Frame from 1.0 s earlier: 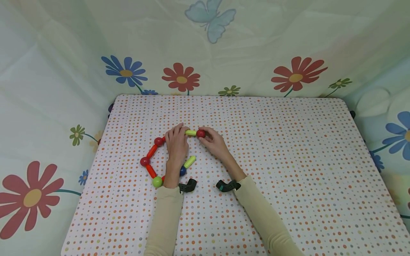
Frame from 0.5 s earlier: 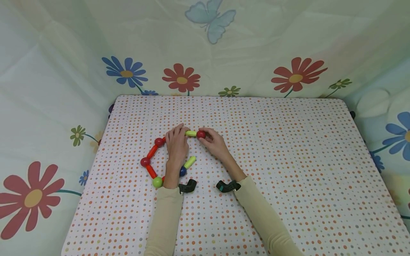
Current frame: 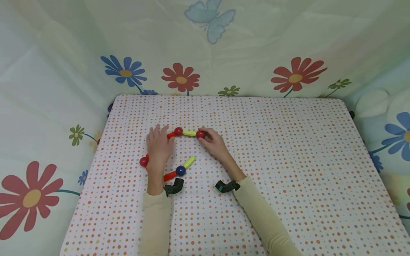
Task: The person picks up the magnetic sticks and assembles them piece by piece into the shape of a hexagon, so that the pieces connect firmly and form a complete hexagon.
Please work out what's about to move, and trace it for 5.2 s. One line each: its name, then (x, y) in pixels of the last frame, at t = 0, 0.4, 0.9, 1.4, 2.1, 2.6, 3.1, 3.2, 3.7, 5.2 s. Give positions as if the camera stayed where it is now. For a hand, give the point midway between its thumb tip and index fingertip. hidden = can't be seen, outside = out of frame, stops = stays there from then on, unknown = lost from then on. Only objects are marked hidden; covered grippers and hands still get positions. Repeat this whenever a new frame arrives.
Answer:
magnetic stick and ball assembly: (171, 154) (170, 154) (184, 145) (191, 139) (193, 136) stops
left hand: (179, 133) (162, 153) (179, 135) (194, 139) (210, 163) (218, 150) (218, 150) (216, 149) (219, 149) (217, 145)
right hand: (207, 134) (208, 135) (221, 128) (230, 125) (232, 124) (231, 124) (233, 124) (233, 124) (239, 122) (231, 128)

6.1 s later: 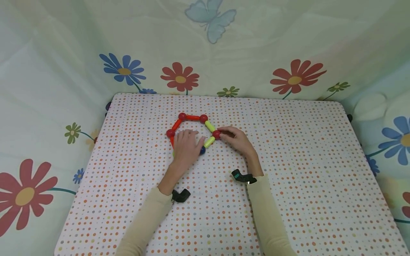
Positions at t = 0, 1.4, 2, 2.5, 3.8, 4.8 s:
left hand: (207, 135) (189, 134) (189, 134) (186, 133) (188, 136) (186, 130)

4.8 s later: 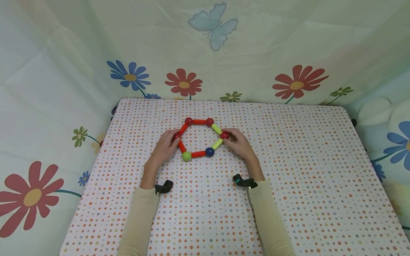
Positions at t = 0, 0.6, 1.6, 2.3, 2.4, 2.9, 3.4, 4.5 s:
right hand: (232, 135) (226, 144) (225, 134) (222, 135) (222, 135) (226, 131) (227, 131) unknown

